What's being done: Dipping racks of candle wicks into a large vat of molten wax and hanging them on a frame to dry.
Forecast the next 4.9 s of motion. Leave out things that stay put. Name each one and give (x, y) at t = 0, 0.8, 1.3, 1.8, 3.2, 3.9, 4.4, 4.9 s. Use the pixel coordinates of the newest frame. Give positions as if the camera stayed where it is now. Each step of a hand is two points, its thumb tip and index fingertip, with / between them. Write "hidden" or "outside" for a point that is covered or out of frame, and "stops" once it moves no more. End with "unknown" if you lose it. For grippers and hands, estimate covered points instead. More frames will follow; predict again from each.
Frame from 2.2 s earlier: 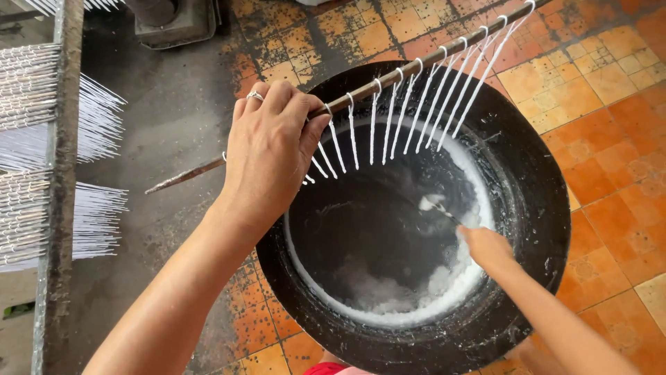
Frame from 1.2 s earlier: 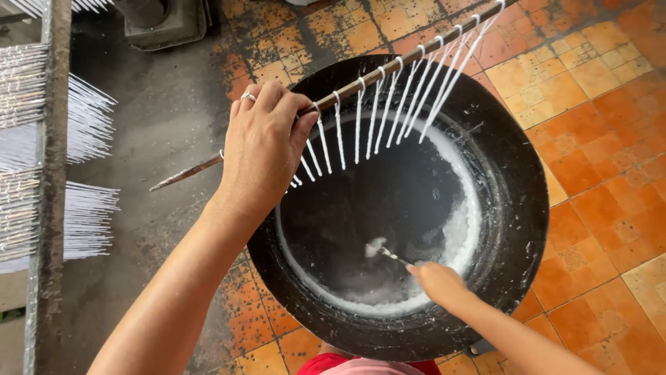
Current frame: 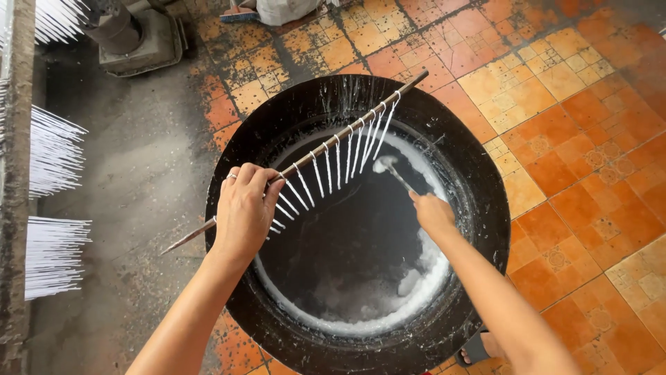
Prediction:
wooden rod with candle wicks: (302, 162) (323, 162) (320, 175) (313, 174) (335, 206) (314, 195) (310, 223) (319, 253)
wax-coated metal ladle: (400, 178) (362, 230) (394, 292) (391, 280) (391, 284) (396, 279) (477, 268) (419, 145)
left hand: (282, 182)/(275, 179) (298, 183)/(291, 180) (299, 192)/(294, 188) (299, 190)/(295, 187) (319, 218)/(317, 216) (301, 206)/(296, 207) (292, 243)/(284, 241) (304, 271)/(296, 267)
right hand: (418, 205)/(415, 199) (383, 258)/(378, 245) (415, 329)/(410, 311) (410, 320)/(409, 301) (412, 318)/(409, 302) (419, 318)/(410, 299) (446, 340)/(444, 317) (420, 217)/(404, 201)

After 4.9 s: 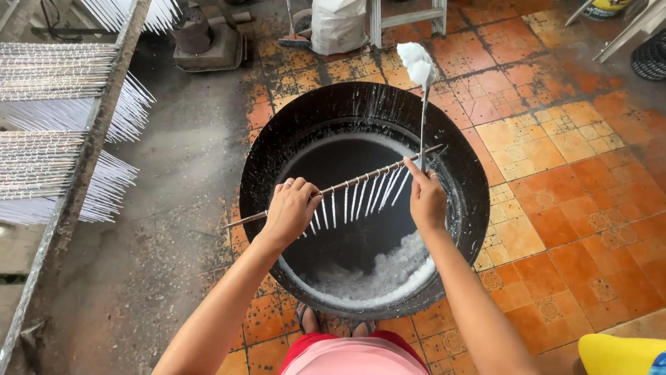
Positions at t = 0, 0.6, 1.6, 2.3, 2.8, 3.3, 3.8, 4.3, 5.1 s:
wooden rod with candle wicks: (335, 189) (342, 190) (350, 194) (361, 199) (364, 202) (355, 186) (344, 133) (342, 103) (351, 111)
wax-coated metal ladle: (424, 120) (429, 129) (402, 132) (409, 138) (412, 142) (426, 135) (431, 216) (342, 195) (388, 186)
left hand: (321, 198)/(315, 195) (327, 199)/(321, 197) (332, 203)/(326, 199) (349, 204)/(345, 193) (342, 206)/(338, 195) (340, 194)/(337, 188) (333, 144)/(325, 142) (337, 110)/(320, 110) (337, 124)/(330, 120)
right hand: (416, 178)/(406, 161) (423, 184)/(412, 167) (399, 194)/(397, 183) (416, 202)/(416, 194) (417, 205)/(417, 198) (417, 202)/(419, 183) (430, 246)/(434, 235) (358, 218)/(349, 206) (401, 206)/(397, 199)

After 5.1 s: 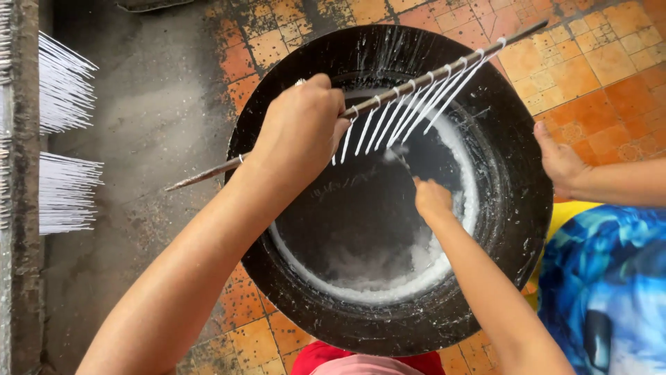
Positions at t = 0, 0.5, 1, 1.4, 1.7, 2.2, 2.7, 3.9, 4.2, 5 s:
wooden rod with candle wicks: (362, 107) (357, 116) (361, 170) (360, 179) (361, 181) (358, 181) (356, 178) (357, 151) (337, 122) (332, 125)
wax-coated metal ladle: (405, 167) (430, 254) (428, 247) (428, 245) (428, 247) (427, 246) (424, 249) (428, 235) (418, 144) (435, 238)
left hand: (342, 129)/(331, 124) (343, 128)/(338, 125) (349, 177)/(346, 175) (349, 186)/(349, 184) (350, 186)/(349, 185) (348, 187)/(346, 187) (349, 184)/(344, 183) (338, 166)/(333, 160) (319, 142)/(311, 132) (324, 135)/(315, 136)
right hand: (424, 193)/(417, 182) (450, 294)/(446, 276) (447, 288)/(445, 268) (446, 286)/(445, 267) (447, 285)/(446, 267) (447, 285)/(445, 267) (446, 287)/(443, 268) (448, 275)/(440, 259) (431, 173)/(427, 161) (460, 271)/(451, 254)

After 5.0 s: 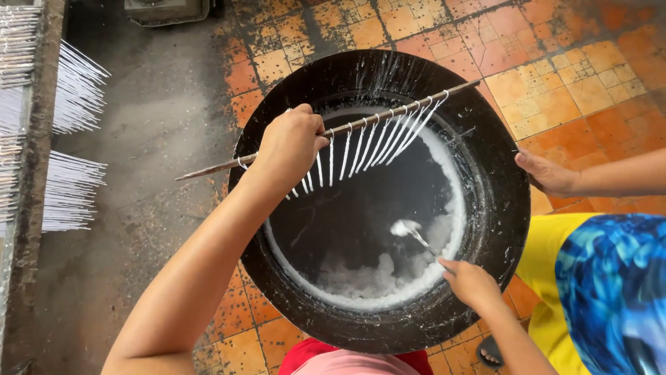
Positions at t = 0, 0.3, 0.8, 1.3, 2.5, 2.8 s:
wooden rod with candle wicks: (333, 131) (350, 121) (368, 163) (361, 197) (385, 178) (420, 188)
wax-coated metal ladle: (424, 243) (377, 198) (404, 261) (405, 260) (409, 273) (410, 278)
left hand: (325, 140)/(317, 141) (339, 129)/(333, 130) (346, 170)/(342, 169) (351, 202)/(348, 199) (369, 188)/(365, 183) (390, 196)/(387, 196)
right hand: (446, 273)/(438, 258) (391, 225)/(385, 214) (423, 301)/(419, 285) (423, 299)/(419, 283) (428, 307)/(420, 293) (429, 311)/(421, 295)

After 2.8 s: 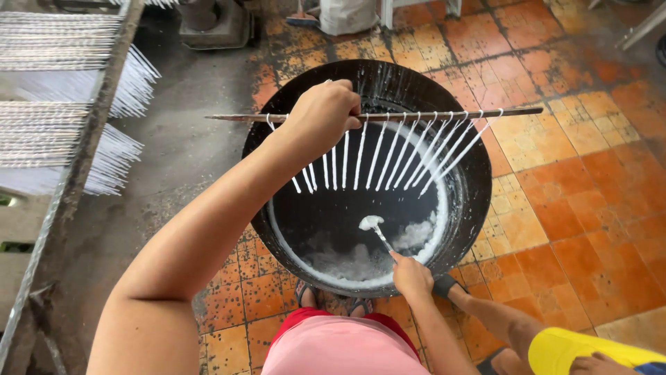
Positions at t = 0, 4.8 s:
wooden rod with candle wicks: (375, 117) outside
left hand: (354, 123)/(351, 121) (34, 164)/(40, 171)

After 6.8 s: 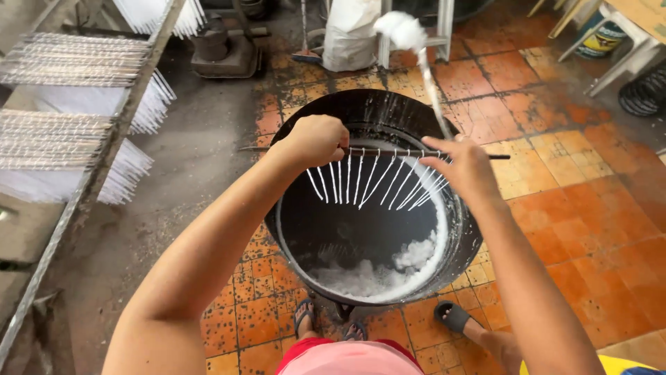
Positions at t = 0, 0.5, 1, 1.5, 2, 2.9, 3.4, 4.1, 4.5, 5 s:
wooden rod with candle wicks: (375, 152) (381, 154) (376, 160) (370, 174) (377, 182) (375, 172) stops
wax-coated metal ladle: (430, 85) (437, 112) (423, 127) (423, 139) (424, 144) (422, 150) stops
left hand: (338, 154)/(344, 145) (344, 151)/(349, 144) (354, 175)/(355, 168) (361, 195)/(362, 195) (355, 208)/(355, 213) (389, 172)/(386, 171) (380, 170)/(381, 163) (372, 171)/(372, 164) (362, 169)/(362, 162) (352, 167)/(353, 161)
right hand: (420, 167)/(421, 143) (434, 175)/(433, 158) (421, 178)/(425, 173) (417, 179)/(422, 172) (420, 182)/(425, 177) (417, 186)/(422, 181) stops

